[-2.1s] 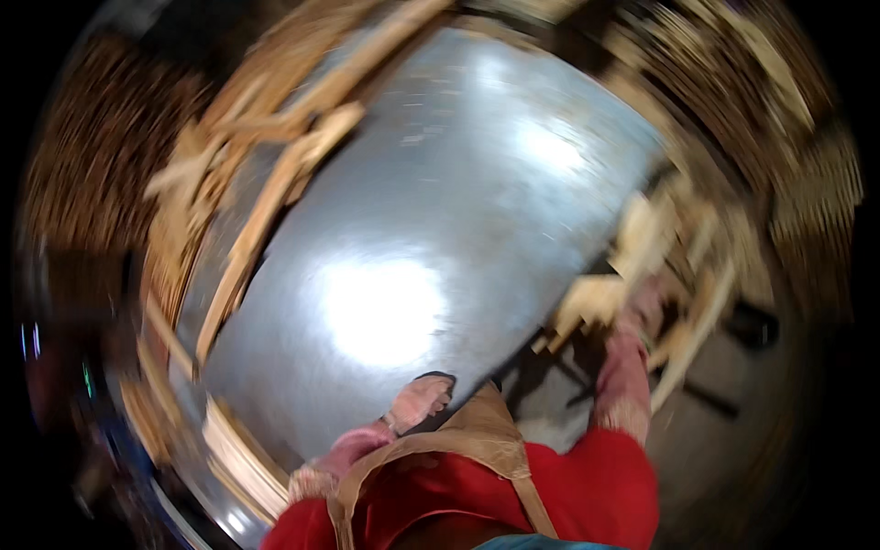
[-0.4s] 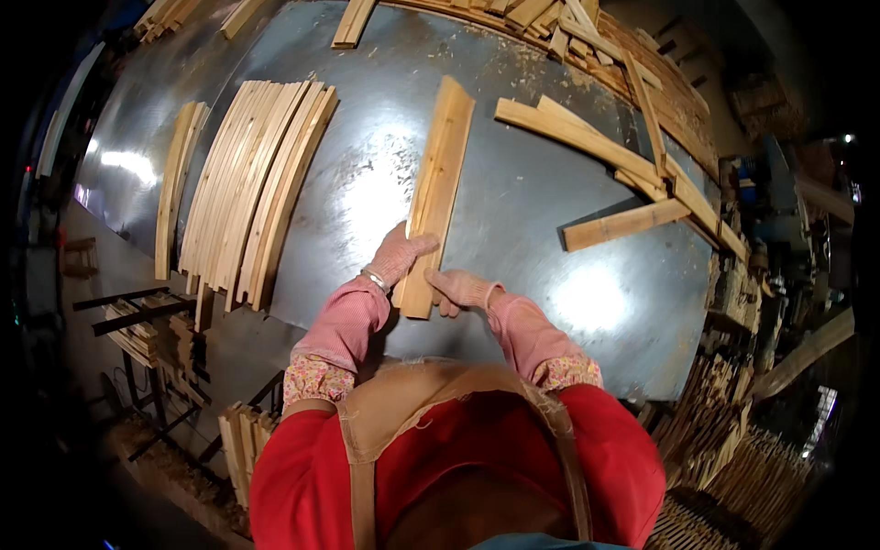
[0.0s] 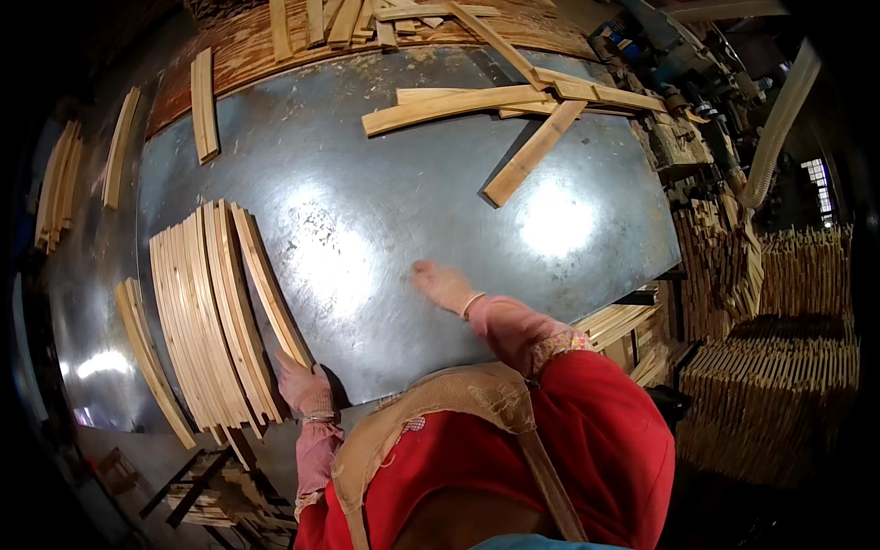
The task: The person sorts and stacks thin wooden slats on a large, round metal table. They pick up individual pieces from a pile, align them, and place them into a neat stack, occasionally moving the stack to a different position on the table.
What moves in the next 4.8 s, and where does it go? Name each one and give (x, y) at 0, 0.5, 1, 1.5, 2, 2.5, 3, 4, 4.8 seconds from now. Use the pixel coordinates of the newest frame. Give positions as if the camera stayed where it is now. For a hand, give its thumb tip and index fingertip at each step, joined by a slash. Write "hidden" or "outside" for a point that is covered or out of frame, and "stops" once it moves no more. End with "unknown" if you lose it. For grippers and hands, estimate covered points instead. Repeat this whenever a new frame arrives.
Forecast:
pair of wooden slats: (271, 289) (252, 313) hidden hidden hidden hidden hidden hidden hidden
wooden slat with dark mark: (533, 151) (503, 169) (393, 267) (369, 227) (252, 299) hidden hidden hidden hidden
thin wooden slat: (495, 44) (495, 44) (486, 32) (468, 143) (435, 219) (267, 288) (262, 326) hidden hidden
thin wooden slat: (454, 106) (454, 106) (454, 106) (454, 106) (454, 106) (451, 150) (380, 258) (259, 308) hidden
thin wooden slat: (461, 95) (461, 95) (461, 95) (461, 95) (461, 95) (461, 95) (461, 95) (267, 291) hidden
thin wooden slat: hidden hidden hidden (545, 161) (545, 161) (545, 161) (545, 161) (545, 161) (290, 278)
wide wooden slat: hidden hidden hidden (540, 99) (540, 99) (540, 99) (540, 99) (540, 99) (486, 114)
left hand: (312, 368)/(278, 351) (330, 300)/(306, 282) (405, 272)/(383, 240) (379, 258)/(363, 252) (264, 332)/(240, 318) (277, 345)/(268, 348) (388, 284)/(386, 286) (295, 384)/(264, 368) (327, 365)/(294, 363)
right hand: (415, 276)/(417, 266) (497, 165)/(495, 163) (508, 70)/(521, 53) (503, 207)/(503, 188) (447, 273)/(440, 264) (449, 236)/(467, 207) (432, 280)/(438, 260) (439, 236)/(442, 231) (500, 149)/(510, 126)

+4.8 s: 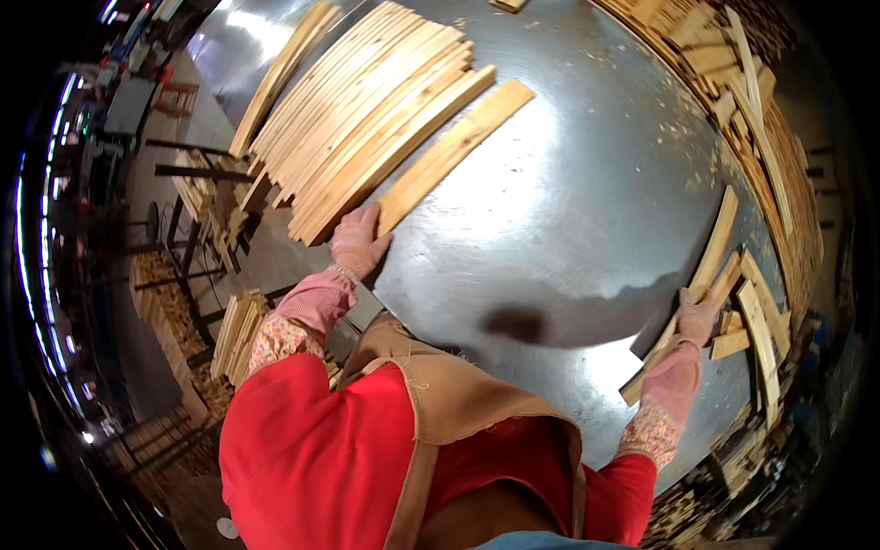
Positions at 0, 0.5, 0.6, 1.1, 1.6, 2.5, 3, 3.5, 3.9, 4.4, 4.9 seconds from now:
thin wooden slat: (451, 154) (380, 165) (380, 165) hidden hidden hidden hidden hidden hidden hidden hidden
wide wooden slat: (710, 258) (448, 146) (446, 145) (694, 47) (605, 178) (177, 332) hidden hidden hidden hidden hidden
thin wooden slat: (674, 337) (674, 337) (674, 337) (674, 337) (699, 315) (423, 163) (411, 168) (411, 168) hidden hidden hidden
pale knotted wooden slat: hidden (752, 325) (752, 325) (752, 325) (752, 325) (752, 325) (752, 325) (752, 325) (688, 241) (603, 260) (513, 165)
thin wooden slat: hidden hidden hidden hidden hidden hidden hidden (761, 306) (761, 306) (761, 306) (690, 141)
long wooden slat: hidden hidden hidden hidden hidden hidden hidden (773, 387) (773, 387) (773, 387) (676, 284)
left hand: (390, 238)/(373, 207) (404, 221)/(421, 200) (408, 212)/(425, 203) (654, 63)/(656, 70) (533, 201)/(536, 197) (216, 330)/(218, 326) (280, 314)/(276, 319) (364, 276)/(364, 272) (512, 296)/(512, 284) (616, 259)/(610, 263) (493, 180)/(468, 185)
right hand: (684, 291)/(708, 287) (374, 219)/(389, 206) (383, 224)/(394, 215) (518, 311)/(530, 298) (664, 334)/(683, 340) (420, 148)/(449, 152) (413, 195)/(423, 197) (545, 291)/(566, 280) (691, 293)/(709, 273) (683, 238)/(693, 218) (614, 224)/(624, 207)

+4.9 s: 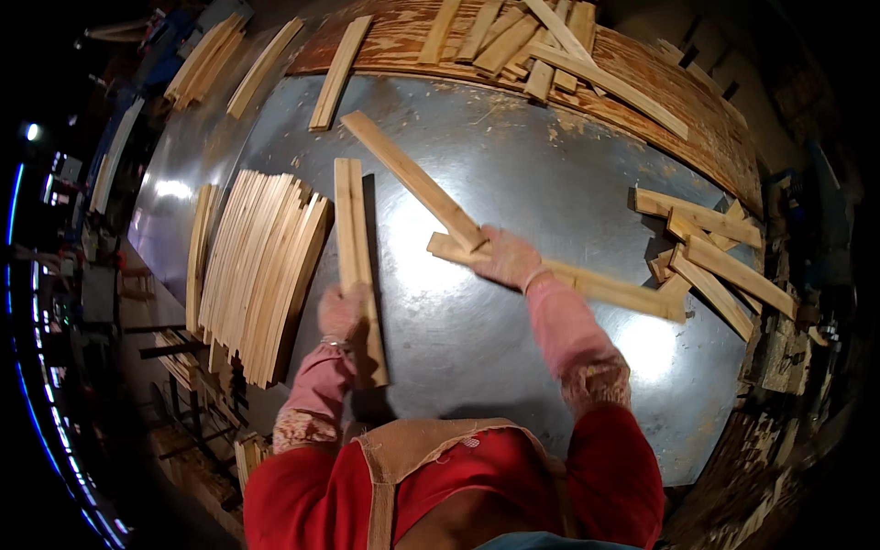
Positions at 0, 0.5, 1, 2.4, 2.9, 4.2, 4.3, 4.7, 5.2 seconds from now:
pale knotted wooden slat: (357, 268) (272, 295) hidden hidden hidden hidden hidden hidden hidden
thin wooden slat: (413, 179) (315, 255) (293, 334) hidden hidden hidden hidden hidden hidden
long wooden slat: (564, 278) (513, 363) (513, 363) hidden hidden hidden hidden hidden hidden
thin wooden slat: hidden hidden hidden (706, 292) (706, 284) (378, 309) (330, 295) hidden hidden
wide wooden slat: hidden hidden hidden (741, 275) (698, 267) (531, 332) (531, 332) (539, 323) (572, 266)
thin wooden slat: hidden hidden hidden hidden hidden (578, 344) (578, 344) (578, 344) (609, 326)
left hand: (361, 283)/(352, 294) (305, 312)/(283, 293) (291, 309)/(288, 292) (477, 239)/(469, 200) (671, 294)/(679, 254) (308, 351)/(292, 328) (306, 351)/(292, 328) (360, 349)/(352, 322) (479, 332)/(478, 296)
right hand: (474, 264)/(484, 240) (389, 282)/(411, 245) (308, 388)/(314, 350) (708, 275)/(692, 287) (698, 277)/(693, 276) (327, 367)/(349, 343) (312, 373)/(328, 344) (495, 345)/(536, 327) (548, 386)/(587, 371)

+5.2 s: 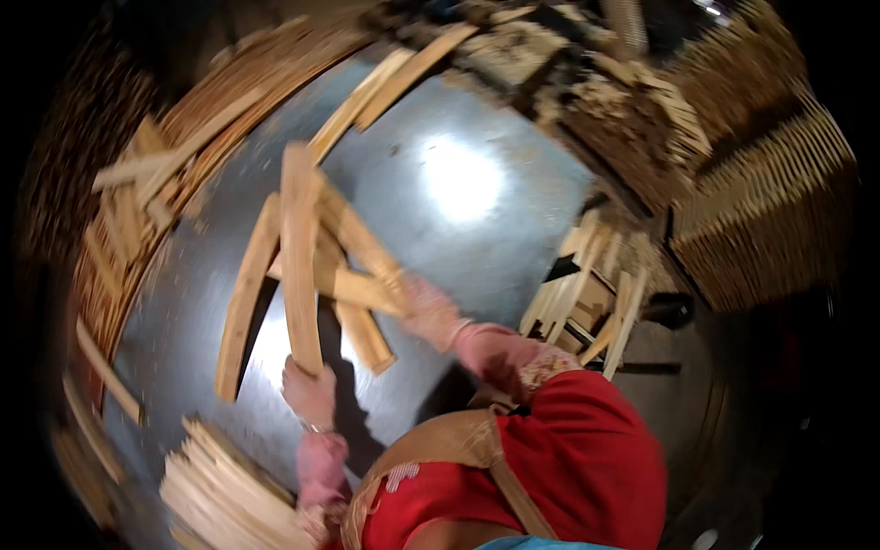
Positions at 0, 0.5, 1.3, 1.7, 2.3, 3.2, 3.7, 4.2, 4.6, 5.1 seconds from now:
wide wooden slat: (300, 254) (250, 235) (273, 470) hidden hidden hidden hidden hidden hidden hidden
thin wooden slat: (245, 296) (256, 258) hidden hidden hidden hidden hidden hidden hidden hidden
thin wooden slat: (360, 241) (365, 236) (254, 447) hidden hidden hidden hidden hidden hidden hidden
thin wooden slat: (357, 103) (357, 103) (357, 103) (335, 235) (288, 447) (280, 469) hidden hidden hidden hidden
pale wooden slat: hidden hidden hidden hidden (289, 486) (252, 492) (268, 520) outside outside hidden
thin wooden slat: hidden hidden hidden hidden hidden hidden hidden (164, 429) (164, 429) (163, 325)
left hand: (323, 362)/(292, 350) (265, 335)/(235, 327) (329, 491)/(304, 495) (336, 492)/(308, 492) (360, 538)/(351, 542) (373, 546)/(351, 539) (270, 541)/(250, 533) outside outside (279, 392)/(275, 378)
right hand: (404, 316)/(404, 273) (415, 309)/(407, 264) (321, 487)/(305, 454) (347, 313)/(355, 281) (324, 488)/(309, 446) (292, 486)/(283, 456) (275, 512)/(256, 499) (330, 449)/(322, 427) (311, 423)/(298, 406) (279, 322)/(276, 306)

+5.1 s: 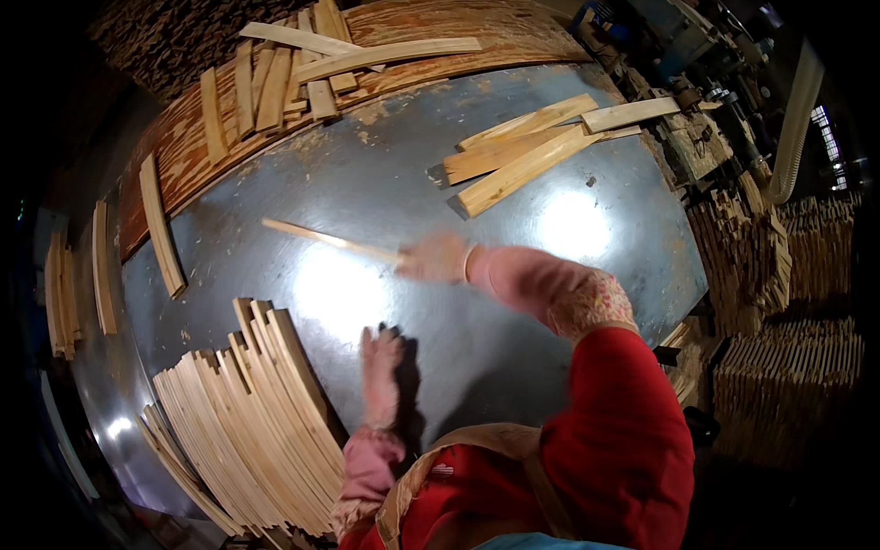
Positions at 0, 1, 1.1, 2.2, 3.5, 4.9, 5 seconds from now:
thin wooden slat: (344, 243) (313, 367) (313, 363) (330, 393) hidden hidden hidden
reddish wooden slat: (509, 153) (509, 153) (509, 153) (394, 298) (608, 362) hidden hidden
pale wooden slat: (529, 121) (529, 121) (529, 121) (413, 301) (374, 437) hidden hidden
left hand: (381, 352)/(377, 334) (354, 442)/(312, 432) (354, 440)/(311, 431) (445, 343)/(405, 320) (495, 434)/(483, 408) (284, 516)/(278, 517) (285, 510)/(285, 506)
right hand: (417, 282)/(415, 263) (345, 346)/(317, 302) (369, 307)/(339, 270) (363, 237)/(369, 242) (640, 373)/(638, 365) (456, 428)/(454, 414) (418, 414)/(419, 386)

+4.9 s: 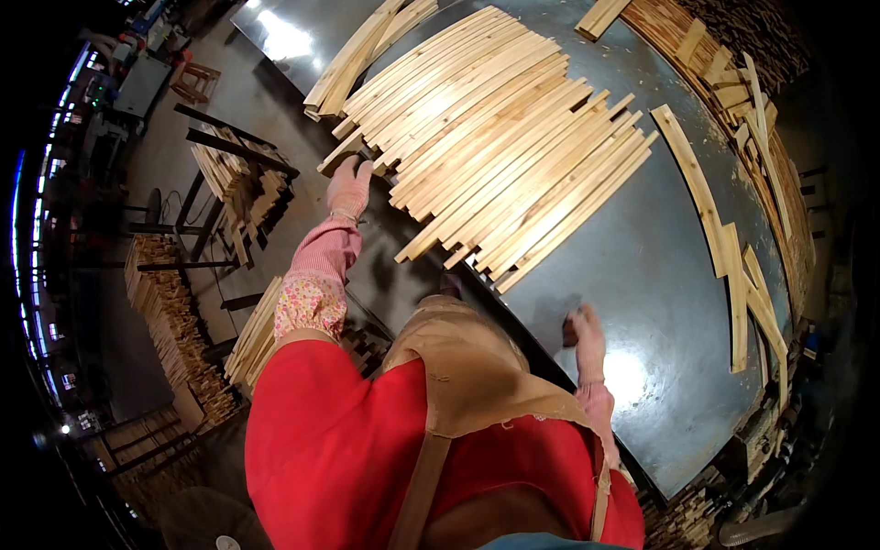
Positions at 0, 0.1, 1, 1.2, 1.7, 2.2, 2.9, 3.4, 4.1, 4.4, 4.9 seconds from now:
row of stacked wooden slats: (488, 144) (488, 144) (571, 164) (614, 121) (669, 145) (527, 169) (483, 127) (407, 57) (447, 86) (417, 56) (334, 10)
pale wooden slat: (351, 55) (351, 55) (351, 55) (351, 55) (351, 55) (351, 55) (372, 42) (346, 32) (336, 14) outside (348, 19)
small bunch of wooden slats: (369, 55) (369, 55) (369, 55) (369, 55) (369, 55) (369, 55) (384, 58) (355, 43) (333, 15) outside (346, 23)
left hand: (370, 165)/(354, 160) (381, 165)/(371, 166) (508, 131)/(500, 116) (546, 77)/(540, 55) (531, 93)/(537, 20) (437, 133)/(450, 113) (358, 62)/(354, 75) (334, 32)/(342, 46) (330, 18)/(338, 19) (321, 1)/outside (344, 24)/(350, 5)
right hand: (574, 317)/(573, 312) (582, 275)/(591, 269) (635, 196)/(637, 192) (688, 182)/(688, 173) (693, 237)/(707, 227) (565, 266)/(578, 249) (563, 211)/(573, 218) (501, 124)/(520, 144) (538, 152)/(549, 164) (477, 96)/(499, 101) (371, 35)/(391, 40)

